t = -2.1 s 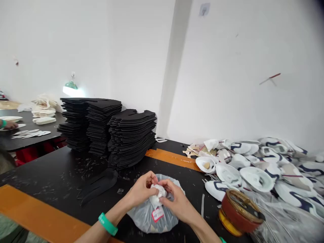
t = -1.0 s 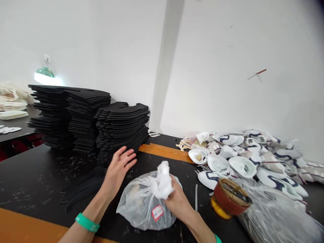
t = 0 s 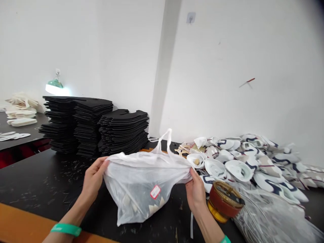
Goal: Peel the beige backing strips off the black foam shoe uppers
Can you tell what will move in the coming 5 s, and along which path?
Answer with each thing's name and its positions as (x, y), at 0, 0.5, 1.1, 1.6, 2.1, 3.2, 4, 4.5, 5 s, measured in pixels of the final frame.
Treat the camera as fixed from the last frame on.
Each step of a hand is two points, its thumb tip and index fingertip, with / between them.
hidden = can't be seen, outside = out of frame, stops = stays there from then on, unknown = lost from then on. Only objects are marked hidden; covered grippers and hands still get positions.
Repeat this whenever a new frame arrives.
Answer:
white plastic bag: (147, 184) (139, 197) (132, 216) (130, 214) (133, 208) (145, 195) (138, 210) (137, 180) (133, 209)
small black U-shaped foam cutouts: (89, 185) (89, 185) (89, 185) (91, 185) (90, 183) (184, 164) (178, 170) stops
pile of beige-backed black pieces: (144, 199) hidden hidden (142, 208) (142, 208) hidden (145, 206) (139, 182) (140, 201)
left hand: (112, 162)/(114, 160) (99, 172)/(110, 170) (131, 198)/(138, 204) (97, 192)/(94, 178) (99, 184)/(102, 174) (189, 172)/(183, 159) (133, 185)/(133, 185) (140, 161)/(139, 167) (124, 186)/(127, 181)
right hand: (189, 168)/(186, 165) (181, 168)/(175, 166) (156, 204)/(149, 193) (158, 193)/(151, 189) (161, 189)/(155, 185) (147, 202)/(147, 193) (158, 173)/(158, 172) (165, 167)/(163, 162) (161, 184)/(161, 179)

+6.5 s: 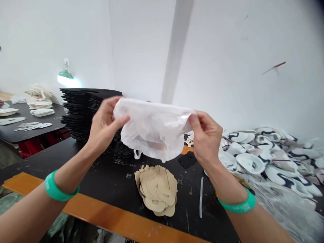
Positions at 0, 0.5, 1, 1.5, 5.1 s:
white plastic bag: (154, 128) (138, 178) (132, 193) (125, 201) (171, 126)
left hand: (132, 118)/(125, 99) (123, 168)/(116, 168) (121, 183)/(116, 173) (108, 196)/(101, 186) unknown
right hand: (191, 116)/(185, 115) (124, 224)/(122, 205) (153, 188)/(157, 167) (153, 182)/(149, 172) (169, 126)/(171, 125)

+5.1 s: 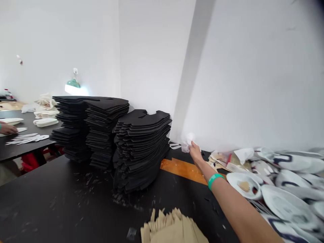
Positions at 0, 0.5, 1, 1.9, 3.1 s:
white plastic bag: (188, 142) (175, 144) (179, 144) stops
pile of beige-backed black pieces: (171, 231) hidden hidden outside outside
right hand: (186, 143)/(188, 141) (170, 145)/(172, 143) (181, 179)/(179, 172) outside (134, 228)/outside

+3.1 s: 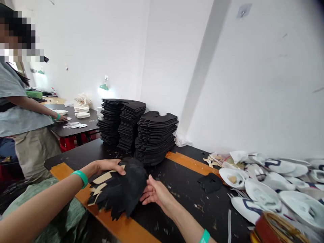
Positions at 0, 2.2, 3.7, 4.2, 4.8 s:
pile of beige-backed black pieces: (120, 187) (113, 184) stops
stack of black foam shoe uppers: (156, 138) (169, 148) (173, 148) (186, 146) (180, 147)
left hand: (126, 174)/(128, 172) (197, 182)/(195, 179) (170, 167)/(169, 164) (185, 167)/(184, 166) (164, 207)/(171, 205)
right hand: (150, 174)/(141, 185) (201, 171)/(203, 172) (195, 144)/(190, 145) (215, 128)/(203, 135) (200, 136)/(207, 133)

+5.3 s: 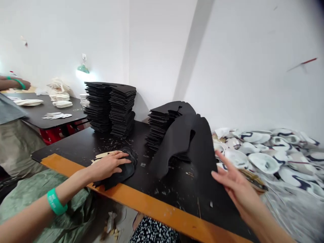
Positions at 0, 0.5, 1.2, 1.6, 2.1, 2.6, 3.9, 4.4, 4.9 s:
single black foam shoe upper: (190, 145) (174, 195) (177, 194) stops
black U-shaped piece with beige backing: hidden hidden (153, 154) (175, 170) (178, 170) (178, 172) (176, 170) stops
left hand: (122, 168)/(131, 163) (122, 167)/(132, 162) (154, 154)/(153, 152) (172, 176)/(172, 165) (182, 177)/(176, 167) (178, 163)/(179, 159) (167, 183)/(169, 183) unknown
right hand: (212, 169)/(215, 151) (202, 213)/(197, 194) (180, 177)/(177, 176) (183, 169)/(181, 172) (190, 161)/(183, 168) (186, 164)/(184, 168) stops

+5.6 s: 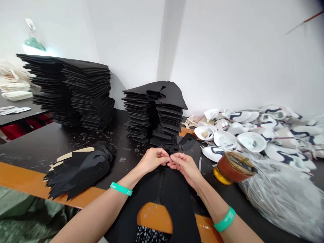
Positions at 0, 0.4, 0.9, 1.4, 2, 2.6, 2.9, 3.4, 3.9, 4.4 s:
black U-shaped piece with beige backing: (168, 158) (169, 157) (169, 159) (168, 159) (169, 156) (173, 159) (173, 155) (172, 157) (173, 152) (169, 151)
left hand: (172, 158)/(169, 159) (171, 159)/(170, 160) (168, 160)/(169, 163) (167, 161)/(169, 165) (166, 155)/(166, 157) (166, 160)/(168, 156) (173, 155)/(169, 156) (168, 155)/(167, 158) (164, 150)/(162, 152) (163, 147)/(159, 151)
right hand: (171, 156)/(170, 158) (171, 157)/(169, 159) (170, 161)/(170, 161) (169, 162)/(169, 163) (173, 154)/(175, 155) (178, 152)/(181, 157) (177, 158)/(181, 162) (176, 154)/(181, 159) (180, 149)/(184, 155) (173, 163)/(171, 160)

